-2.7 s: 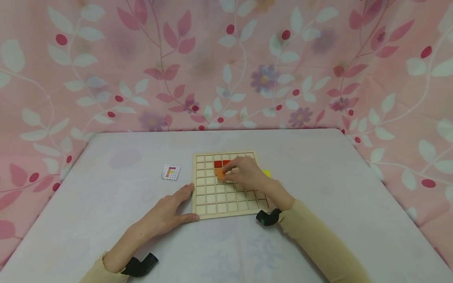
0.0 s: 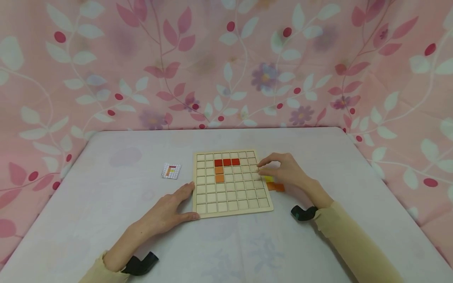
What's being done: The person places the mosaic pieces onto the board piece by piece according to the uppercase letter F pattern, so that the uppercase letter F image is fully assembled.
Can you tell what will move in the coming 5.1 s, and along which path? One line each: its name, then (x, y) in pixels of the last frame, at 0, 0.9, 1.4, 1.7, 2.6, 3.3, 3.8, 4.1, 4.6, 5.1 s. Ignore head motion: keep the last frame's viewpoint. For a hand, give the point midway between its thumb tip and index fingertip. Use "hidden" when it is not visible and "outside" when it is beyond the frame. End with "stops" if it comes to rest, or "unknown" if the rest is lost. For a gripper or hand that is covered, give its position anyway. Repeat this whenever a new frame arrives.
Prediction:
orange square tile: (280, 188) (280, 188) (280, 187) (279, 184) (279, 181) (277, 176) (256, 176) (240, 178) (223, 183) (221, 186)
right hand: (258, 171) (282, 175) (279, 184) (280, 183) (281, 182) (280, 177) (257, 177) (243, 178) (223, 184) (221, 187)

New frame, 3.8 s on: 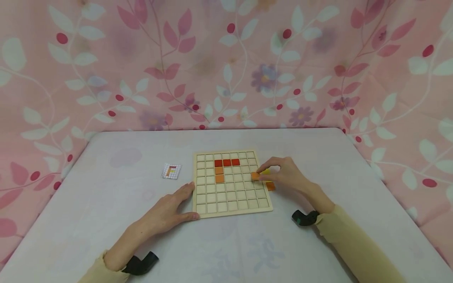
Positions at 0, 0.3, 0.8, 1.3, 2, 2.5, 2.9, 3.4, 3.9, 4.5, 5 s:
orange square tile: (256, 176) (240, 178) (223, 183) (221, 186) stops
right hand: (257, 177) (243, 178) (223, 184) (221, 187) (221, 188) (221, 188) (225, 184) (262, 175) (278, 177) (275, 185) (275, 187)

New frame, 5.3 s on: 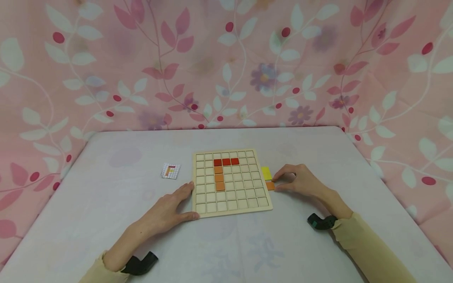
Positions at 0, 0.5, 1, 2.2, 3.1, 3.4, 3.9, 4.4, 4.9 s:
orange square tile: (270, 186) (271, 186) (271, 186) (233, 184) (222, 192) stops
right hand: (273, 187) (273, 186) (274, 186) (235, 185) (223, 193) (223, 195) (222, 196) (222, 196) (240, 178)

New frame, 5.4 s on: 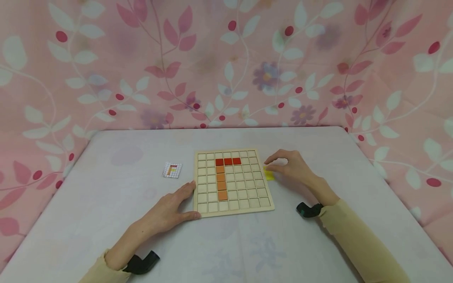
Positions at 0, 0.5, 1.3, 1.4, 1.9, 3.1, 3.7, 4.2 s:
yellow square tile: (268, 170) (268, 170) (267, 169) (267, 169) (268, 170) (246, 172) (230, 170) (230, 175)
right hand: (265, 167) (274, 166) (270, 170) (270, 170) (270, 171) (249, 172) (232, 171) (232, 176)

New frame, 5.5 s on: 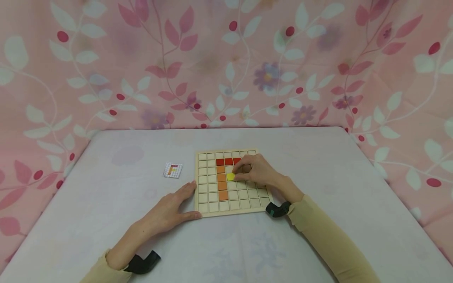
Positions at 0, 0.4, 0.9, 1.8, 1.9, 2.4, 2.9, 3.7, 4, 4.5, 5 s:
yellow square tile: (271, 179) (271, 179) (271, 179) (270, 179) (270, 178) (270, 178) (269, 174) (242, 171) (239, 170) (240, 176) hidden
right hand: (233, 177) (248, 168) (272, 170) (271, 179) (271, 179) (271, 179) (271, 174) (244, 171) (240, 171) (240, 177) unknown

